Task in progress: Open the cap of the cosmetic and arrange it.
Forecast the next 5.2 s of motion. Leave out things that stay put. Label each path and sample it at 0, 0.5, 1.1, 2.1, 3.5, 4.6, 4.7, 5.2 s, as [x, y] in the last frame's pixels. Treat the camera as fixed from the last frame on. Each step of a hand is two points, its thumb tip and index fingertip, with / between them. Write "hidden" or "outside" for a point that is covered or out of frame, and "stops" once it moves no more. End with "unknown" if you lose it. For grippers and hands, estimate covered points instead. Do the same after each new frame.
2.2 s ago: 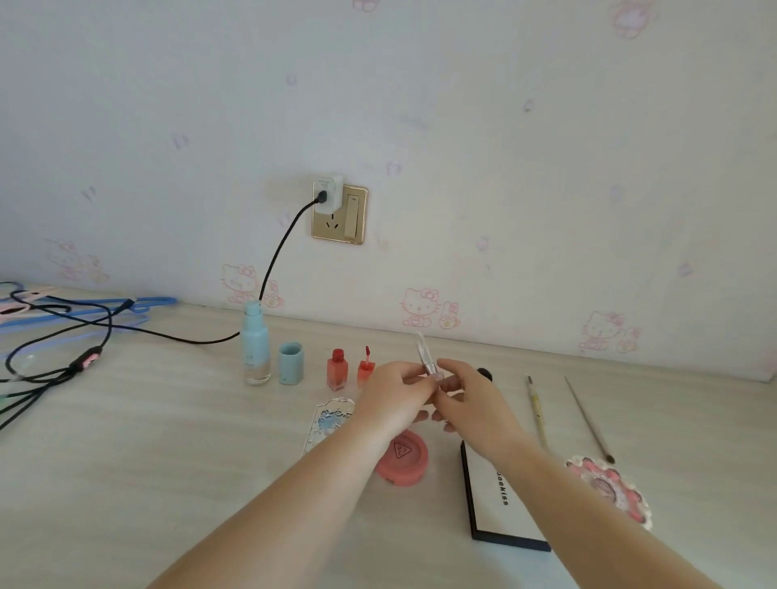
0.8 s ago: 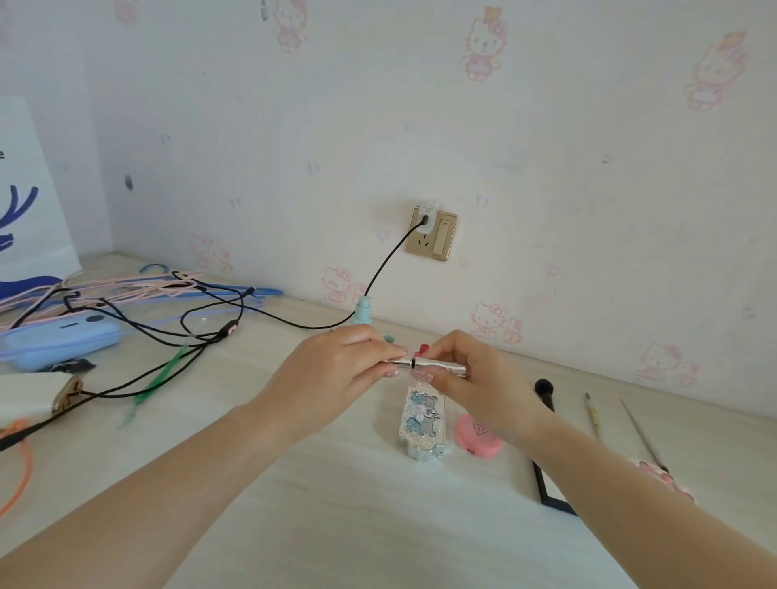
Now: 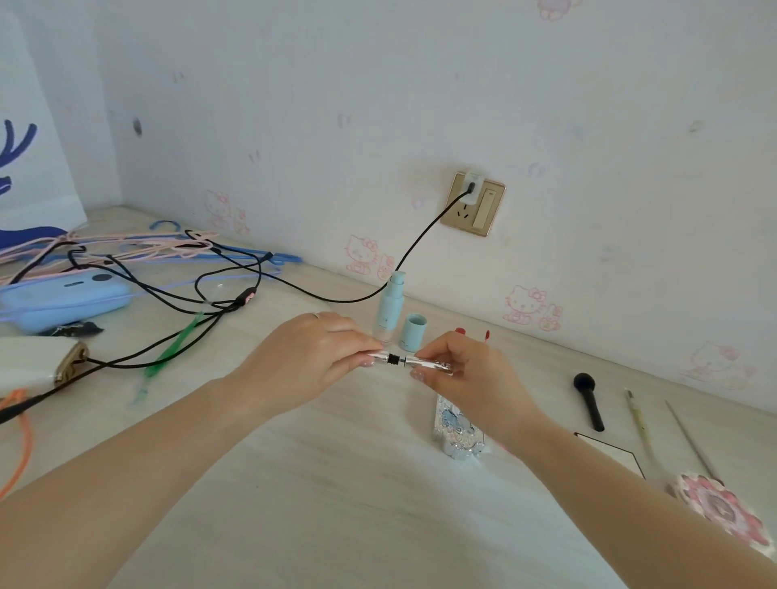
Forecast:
silver mascara tube: [392, 359] [370, 356] [368, 365] stops
black powder brush: [590, 401] [590, 401] [590, 401] [590, 401] [414, 370] [353, 375] stops
left hand: [371, 355]/[381, 348] [354, 353]/[358, 351] [354, 365]/[359, 353] [584, 389]/[595, 371] [392, 375]/[403, 357] [379, 350]/[378, 327] [412, 351]/[412, 331] [611, 393]/[617, 379]
right hand: [411, 370]/[416, 362] [390, 361]/[393, 362] [387, 373]/[389, 363] [610, 404]/[611, 386] [444, 390]/[430, 369] [434, 353]/[426, 347] [466, 358]/[454, 351] [713, 419]/[694, 415]

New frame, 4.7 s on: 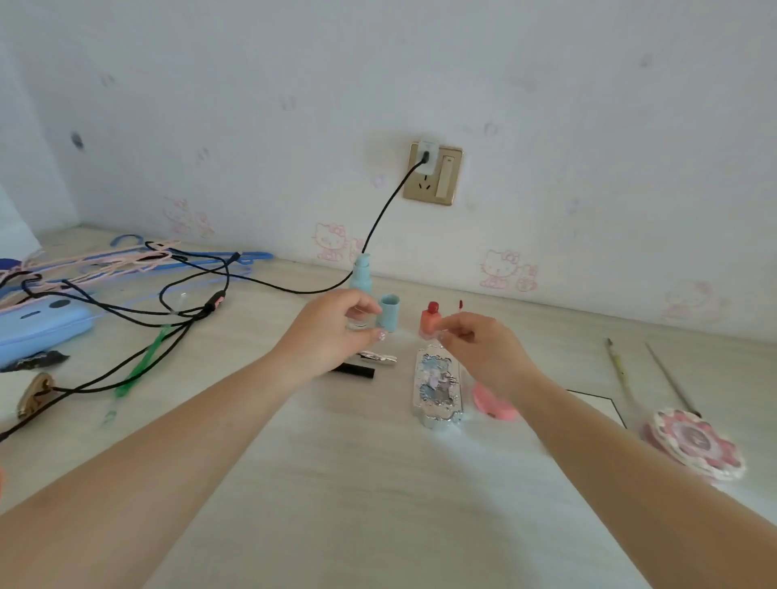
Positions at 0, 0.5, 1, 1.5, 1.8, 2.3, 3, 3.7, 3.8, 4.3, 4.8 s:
thin yellow makeup brush: [620, 372] [620, 372] [623, 373] [617, 360] [608, 343] [505, 365] [317, 389] [331, 383] [333, 383] [329, 382] [326, 381]
left hand: [384, 333]/[382, 313] [588, 346]/[592, 332] [611, 375]/[628, 360] [614, 352]/[605, 349] [606, 339]/[592, 336] [501, 370]/[475, 373] [287, 389]/[296, 383] [301, 380]/[306, 360] [302, 374]/[307, 355] [426, 355]/[431, 339] [606, 366]/[610, 355]
right hand: [440, 332]/[427, 327] [689, 358]/[672, 356] [626, 383]/[632, 382] [626, 358]/[624, 361] [634, 346]/[617, 345] [545, 370]/[526, 369] [356, 388]/[342, 369] [368, 387]/[362, 371] [370, 384]/[364, 366] [468, 370]/[464, 346] [700, 382]/[687, 363]

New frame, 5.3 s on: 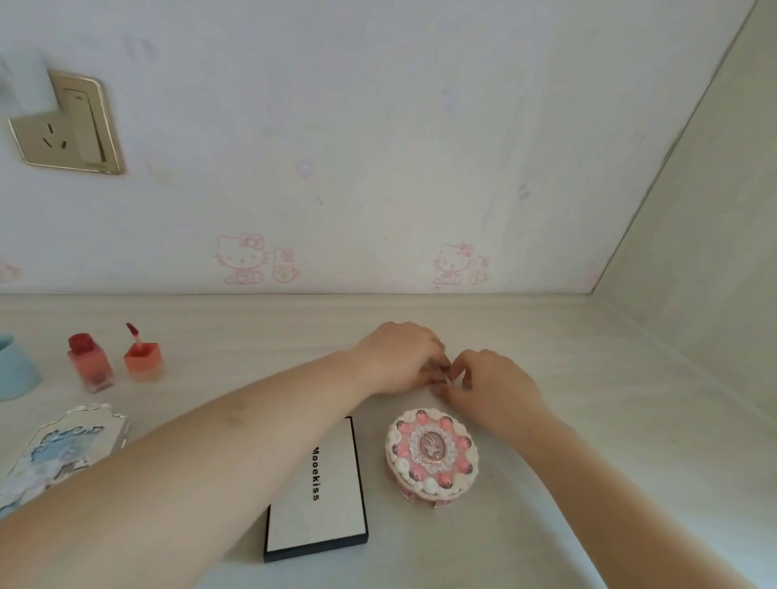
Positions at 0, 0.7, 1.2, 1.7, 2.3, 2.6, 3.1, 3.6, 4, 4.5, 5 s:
slim pale pink eyeshadow brush: [444, 375] [404, 311] outside outside outside outside outside stops
ornate silver eyeshadow palette: [63, 455] [63, 455] [63, 455] [63, 455] [63, 455] [63, 455] [16, 496] outside outside [162, 415] [250, 346]
left hand: [441, 370]/[453, 361] [402, 319]/[404, 313] outside outside outside outside outside outside outside/[81, 410] [213, 393]/[257, 395] [226, 329]/[267, 330]
right hand: [434, 380]/[447, 373] [413, 334]/[420, 316] outside outside outside outside outside/[23, 414] outside/[24, 425] outside [184, 411]/[174, 365] [321, 313]/[309, 293]

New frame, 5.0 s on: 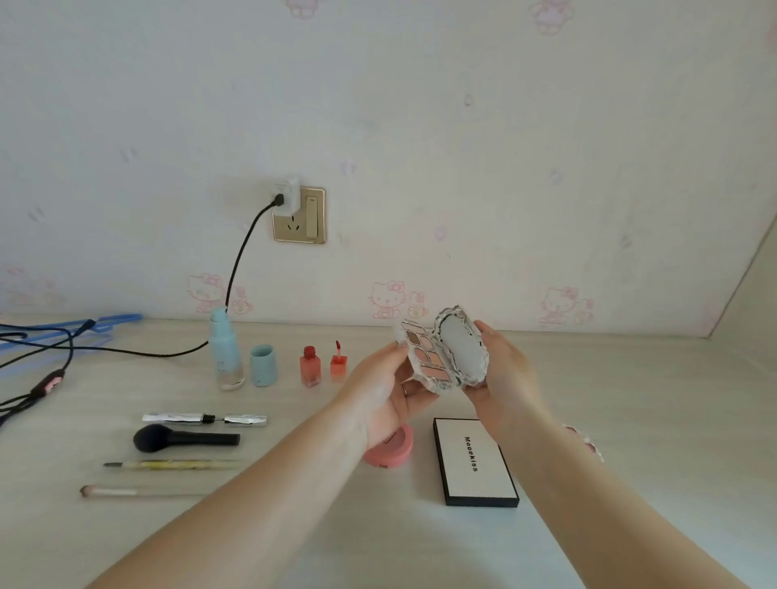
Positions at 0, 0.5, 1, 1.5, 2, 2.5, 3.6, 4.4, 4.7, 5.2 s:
ornate silver eyeshadow palette: [435, 355] [420, 359] [418, 374] stops
round pink blush compact: [390, 447] [390, 447] [390, 447] [390, 447] [390, 447] [386, 435] [402, 411] [552, 382] [560, 370] [509, 375]
left hand: [411, 345]/[432, 348] [394, 357]/[414, 351] [387, 373]/[401, 368] [380, 376]/[393, 365] [378, 459]/[376, 398] [383, 461]/[374, 389] [436, 429]/[411, 383] [555, 397]/[528, 354] [545, 387]/[523, 361] [489, 349]/[493, 360]
right hand: [474, 336]/[462, 323] [457, 351]/[456, 323] [453, 363]/[449, 339] [446, 353]/[444, 340] [407, 426]/[398, 370] [383, 457]/[376, 393] [419, 416]/[388, 411] [601, 369]/[577, 354] [606, 358]/[587, 343] [543, 354]/[526, 346]

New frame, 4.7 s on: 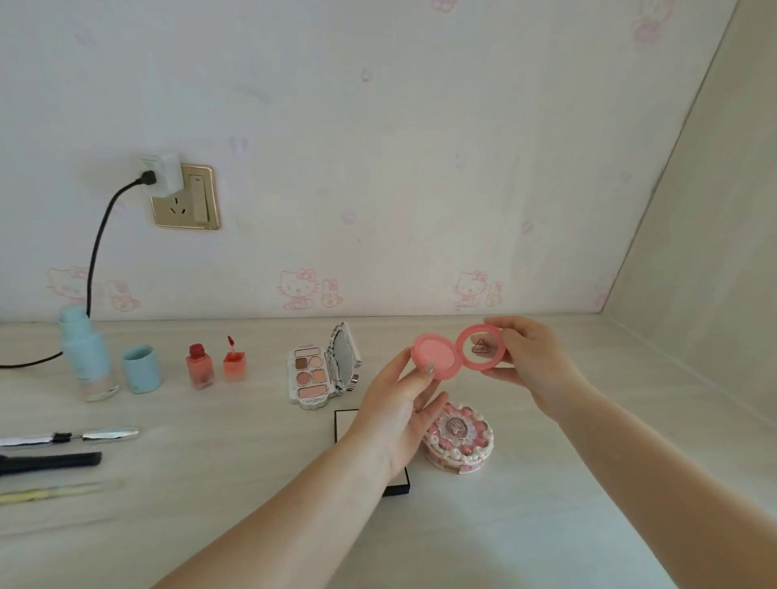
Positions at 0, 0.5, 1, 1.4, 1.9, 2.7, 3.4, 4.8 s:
round pink blush compact: [459, 352] [416, 359] [414, 365] stops
black and white rectangular palette: [364, 447] [364, 447] [364, 447] [364, 447] [351, 443] [288, 457] [301, 466] [291, 476]
left hand: [438, 370]/[423, 345] [388, 336]/[394, 346] [367, 330]/[384, 345] [328, 398]/[327, 387] [333, 446]/[350, 416] [283, 443]/[314, 418] [223, 473]/[244, 451] [210, 434]/[218, 388]
right hand: [498, 337]/[483, 324] [449, 336]/[434, 329] [446, 333]/[433, 325] [379, 402]/[371, 372] [330, 470]/[334, 404] [278, 486]/[258, 429] [361, 431]/[349, 403] [398, 405]/[372, 389]

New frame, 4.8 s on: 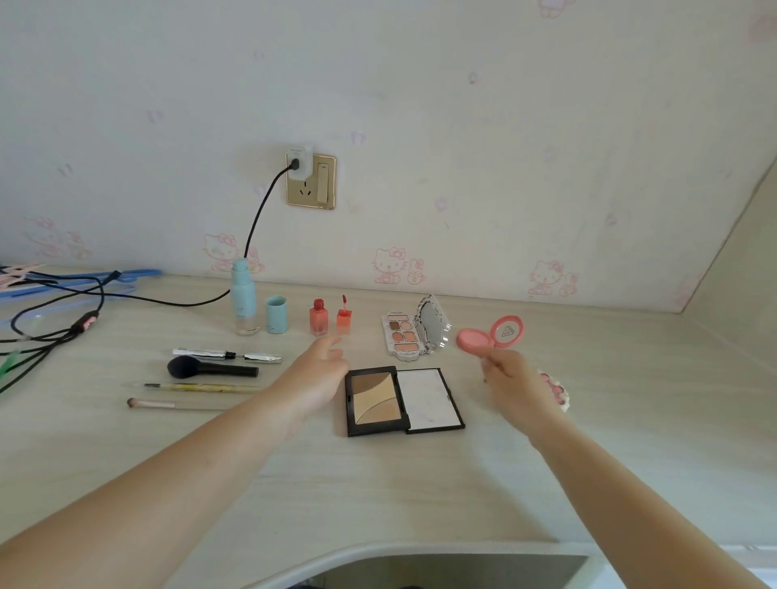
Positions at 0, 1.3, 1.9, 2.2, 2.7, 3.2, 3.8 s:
round cake-shaped powder compact: [554, 391] [547, 392] [548, 388] [541, 383] [557, 383] [544, 390] [535, 391]
left hand: [343, 361]/[343, 331] [519, 351]/[557, 395] [539, 360]/[563, 367] [533, 355]/[553, 357] [523, 379]/[535, 369] [499, 394]/[492, 385] [508, 377]/[491, 358]
right hand: [488, 360]/[464, 347] [543, 425]/[544, 345] [537, 372]/[532, 339] [540, 363]/[515, 357] [613, 353]/[589, 355] [594, 363]/[579, 359] [570, 365]/[562, 354]

